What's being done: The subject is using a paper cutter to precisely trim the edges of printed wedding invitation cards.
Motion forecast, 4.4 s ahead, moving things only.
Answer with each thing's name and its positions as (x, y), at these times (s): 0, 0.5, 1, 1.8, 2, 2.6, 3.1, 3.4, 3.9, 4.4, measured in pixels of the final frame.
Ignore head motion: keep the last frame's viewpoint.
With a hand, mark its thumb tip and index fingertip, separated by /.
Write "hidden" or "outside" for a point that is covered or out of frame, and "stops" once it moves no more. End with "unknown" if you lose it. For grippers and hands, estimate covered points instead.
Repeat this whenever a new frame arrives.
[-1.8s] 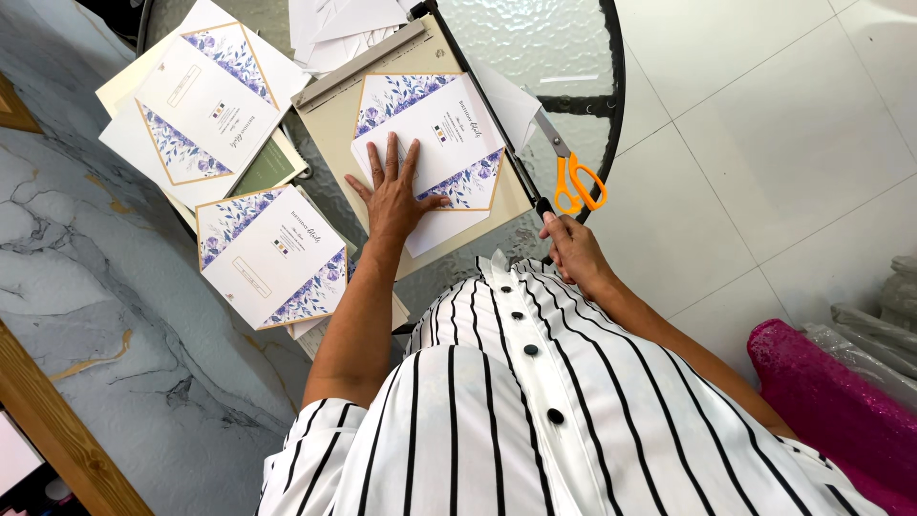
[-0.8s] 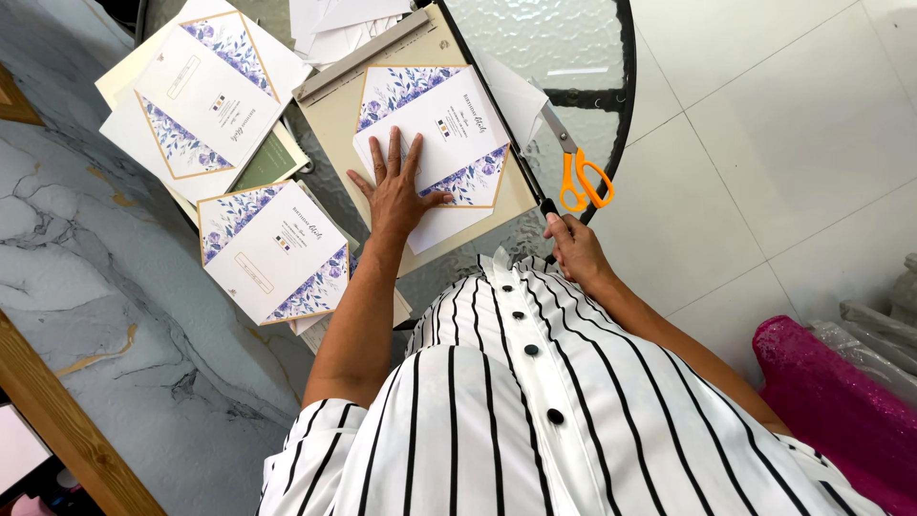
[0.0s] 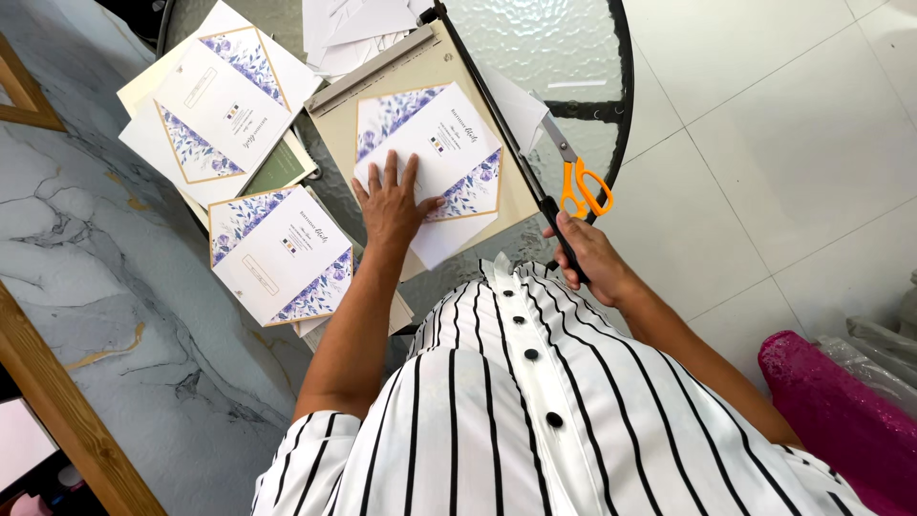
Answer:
purple floral invitation card: (427, 161) (435, 182) (425, 173) (432, 168) stops
left hand: (439, 201)/(415, 156) (450, 209)/(459, 176) (443, 202)/(429, 161) (457, 196)/(435, 156) (457, 197)/(436, 155) (458, 189)/(436, 150) stops

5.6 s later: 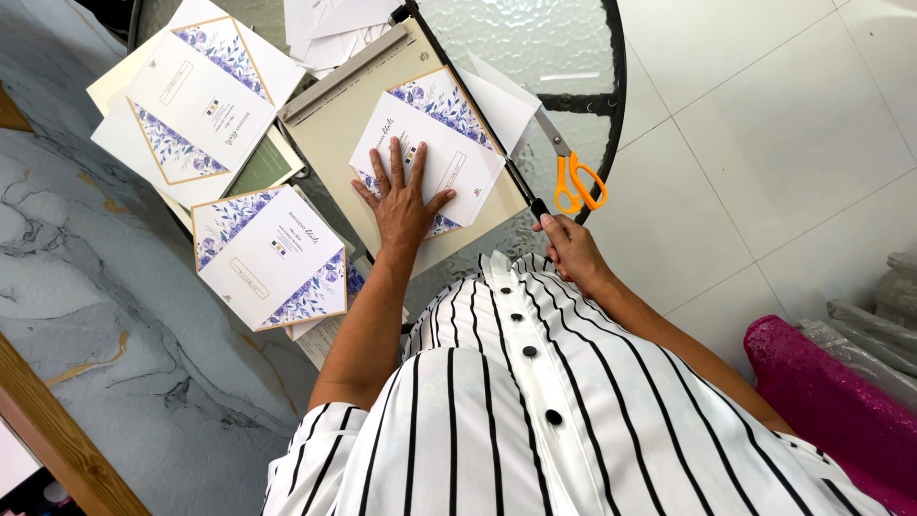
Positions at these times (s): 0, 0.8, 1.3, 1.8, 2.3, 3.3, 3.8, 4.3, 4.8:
purple floral invitation card: (427, 156) (427, 156) (426, 159) (426, 159) (424, 175) (426, 161) stops
left hand: (453, 191)/(423, 145) (454, 192)/(423, 146) (452, 195)/(423, 147) (449, 192)/(421, 146) (418, 209)/(407, 178) (443, 216)/(414, 168) stops

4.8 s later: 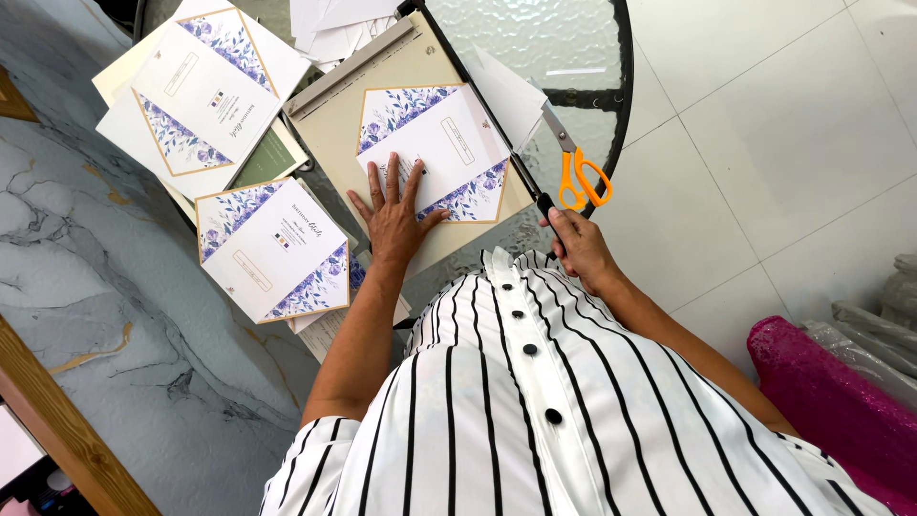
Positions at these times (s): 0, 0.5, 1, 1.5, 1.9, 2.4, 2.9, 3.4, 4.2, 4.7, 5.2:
purple floral invitation card: (433, 155) (433, 154) (433, 154) (433, 154) (434, 151) (433, 152) (426, 143) (428, 143) (445, 191) (310, 163) (263, 264)
left hand: (448, 212)/(420, 163) (449, 213)/(421, 164) (449, 213)/(421, 163) (449, 211)/(420, 164) (449, 208)/(420, 163) (479, 219)/(461, 172) (472, 206)/(452, 159) (473, 208)/(453, 160) (473, 274)/(479, 212) (277, 244)/(278, 219) (325, 290)/(314, 285)

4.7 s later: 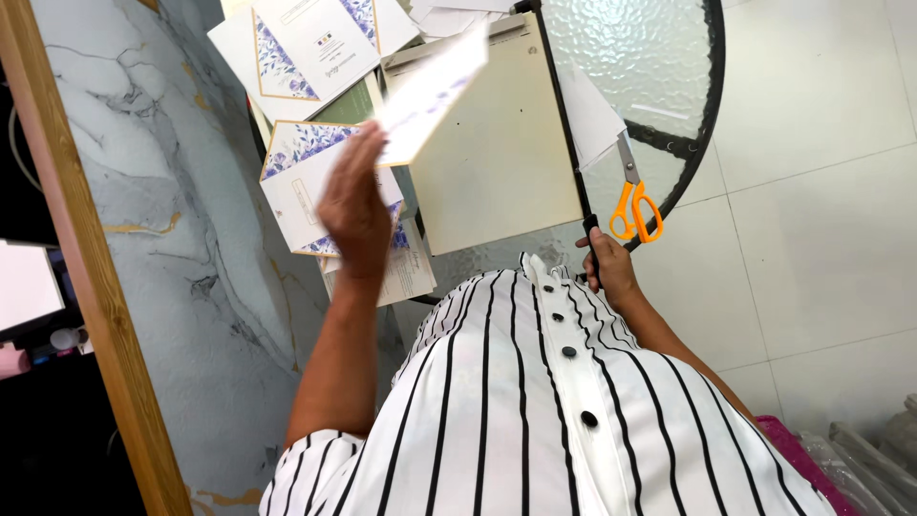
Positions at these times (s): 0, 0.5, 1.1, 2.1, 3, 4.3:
purple floral invitation card: (427, 97) (326, 193) (327, 191) (270, 155) (684, 16) (635, 28)
left hand: (371, 162)/(383, 138) (372, 237)/(364, 229) (413, 239)/(370, 193) (272, 186)/(259, 171) (674, 83)/(697, 71) (380, 26)/(409, 11)

